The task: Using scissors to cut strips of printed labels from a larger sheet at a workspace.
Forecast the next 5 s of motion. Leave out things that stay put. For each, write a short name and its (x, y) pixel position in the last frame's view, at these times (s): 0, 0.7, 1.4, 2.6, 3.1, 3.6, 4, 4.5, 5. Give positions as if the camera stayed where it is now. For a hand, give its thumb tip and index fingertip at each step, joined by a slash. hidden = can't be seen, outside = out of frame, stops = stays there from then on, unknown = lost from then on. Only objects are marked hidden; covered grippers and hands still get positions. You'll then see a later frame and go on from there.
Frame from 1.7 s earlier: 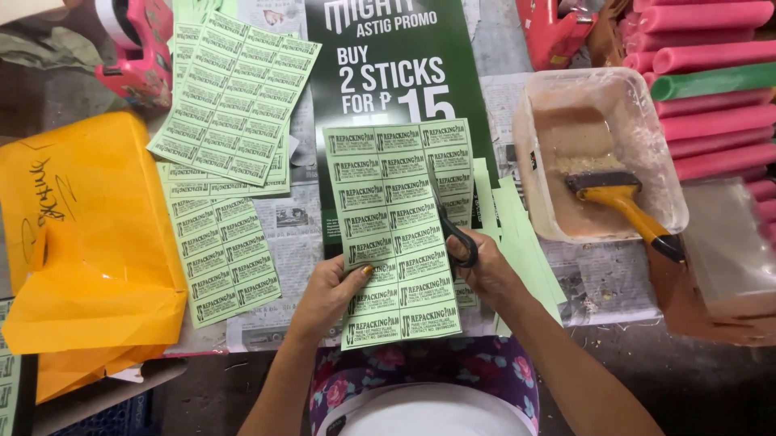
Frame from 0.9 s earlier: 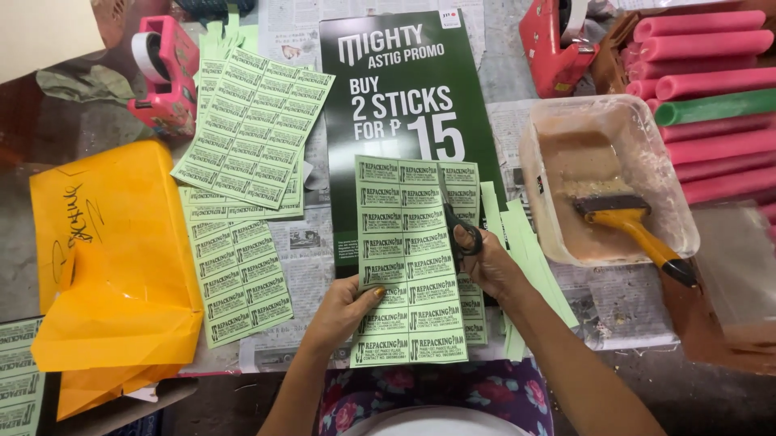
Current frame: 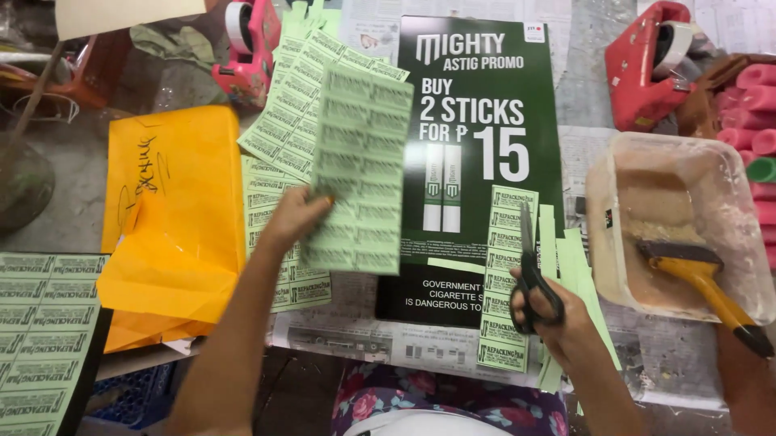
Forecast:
black-handled scissors: (530, 276) (556, 337) (529, 345) (579, 350) (462, 269) (437, 252) stops
two-column green label sheet: (358, 170) (308, 125) stops
single-column green label strip: (507, 279) (507, 279) (509, 273) (276, 220) stops
bunch of green paper offcuts: (575, 285) (575, 285) (575, 285) (575, 285) (575, 285) (575, 285) (583, 312) (586, 326) (604, 338)
left hand: (334, 204)/(336, 204) (430, 236)/(432, 223) (509, 257)/(495, 249) (458, 295)/(467, 279) (476, 284)/(474, 265) (498, 293)/(500, 269) (550, 339)/(549, 309) (482, 305)/(481, 305) (537, 337)/(537, 336)
right hand: (530, 291)/(514, 276) (554, 361)/(535, 335) (526, 353)/(511, 340) (556, 388)/(576, 350) (484, 339)/(491, 304) (556, 327)/(604, 310) (554, 319)/(589, 309) (563, 329)/(580, 314) (582, 345)/(589, 336)

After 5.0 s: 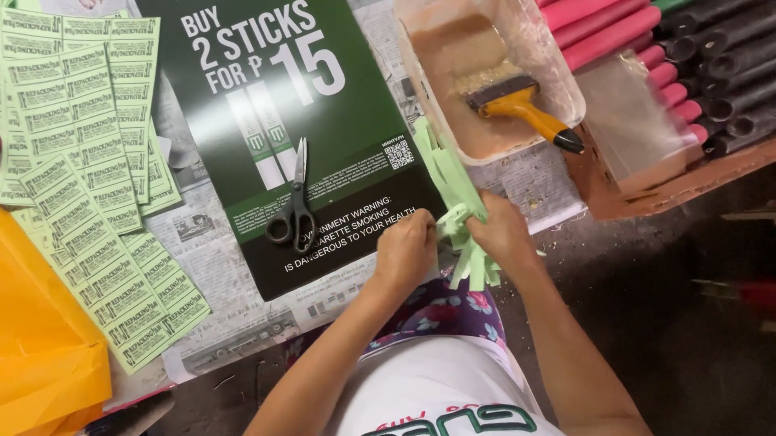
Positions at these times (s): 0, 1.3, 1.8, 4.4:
bunch of green paper offcuts: (463, 206) (458, 226) (426, 211) outside
left hand: (428, 231)/(426, 231) (486, 231)/(478, 227) (443, 202)/(454, 202) outside
right hand: (465, 218)/(471, 206) (470, 258)/(473, 250) (446, 246)/(445, 223) (430, 235)/(424, 207)

